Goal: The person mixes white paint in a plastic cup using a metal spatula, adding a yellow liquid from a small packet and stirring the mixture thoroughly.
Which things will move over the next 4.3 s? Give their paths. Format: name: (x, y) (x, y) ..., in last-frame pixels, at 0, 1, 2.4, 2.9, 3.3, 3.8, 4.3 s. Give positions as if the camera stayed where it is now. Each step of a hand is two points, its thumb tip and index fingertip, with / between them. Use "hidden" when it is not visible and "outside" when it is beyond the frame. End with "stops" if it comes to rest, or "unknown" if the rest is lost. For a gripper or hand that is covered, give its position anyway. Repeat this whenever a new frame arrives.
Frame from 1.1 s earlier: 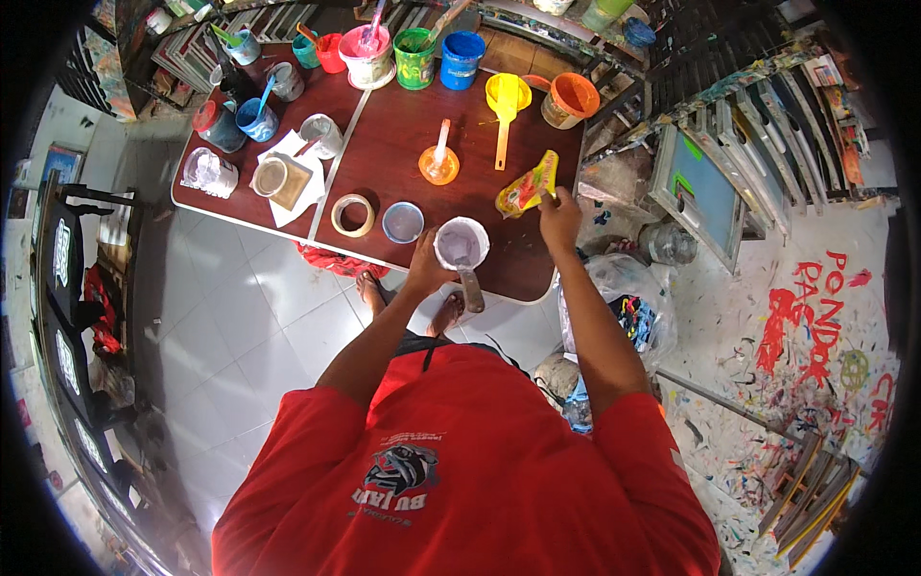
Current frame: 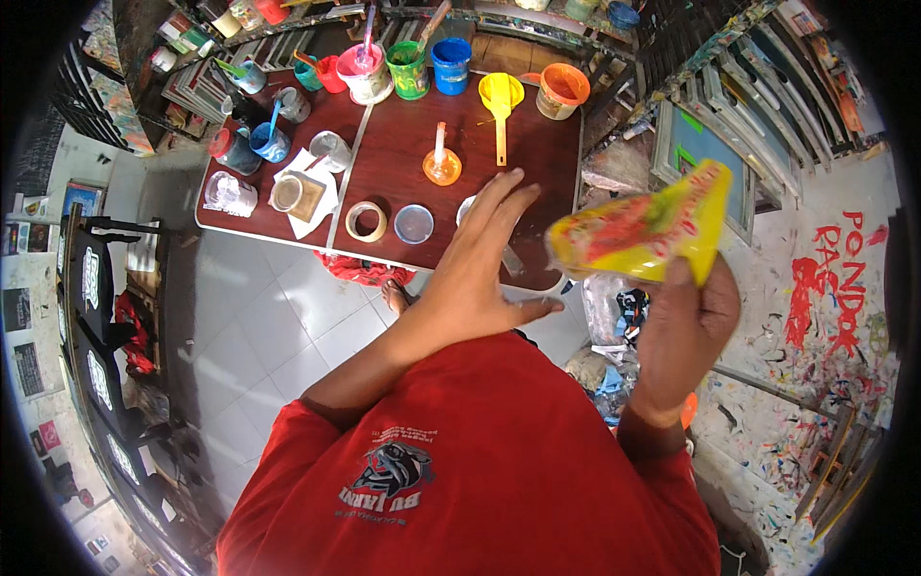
yellow plastic packet: (643, 230) (419, 244) (421, 236) (426, 235) (432, 236) (484, 181) (551, 158)
left hand: (539, 299)/(523, 192) (410, 282)/(412, 255) (403, 266)/(403, 237) (412, 265)/(411, 237) (428, 266)/(427, 237) (485, 219)/(478, 167) (403, 208)/(426, 181)
right hand: (668, 256)/(658, 236) (418, 326)/(418, 333) (426, 329)/(423, 331) (426, 330)/(424, 328) (463, 339)/(462, 314) (514, 147)/(508, 133) (568, 134)/(574, 134)

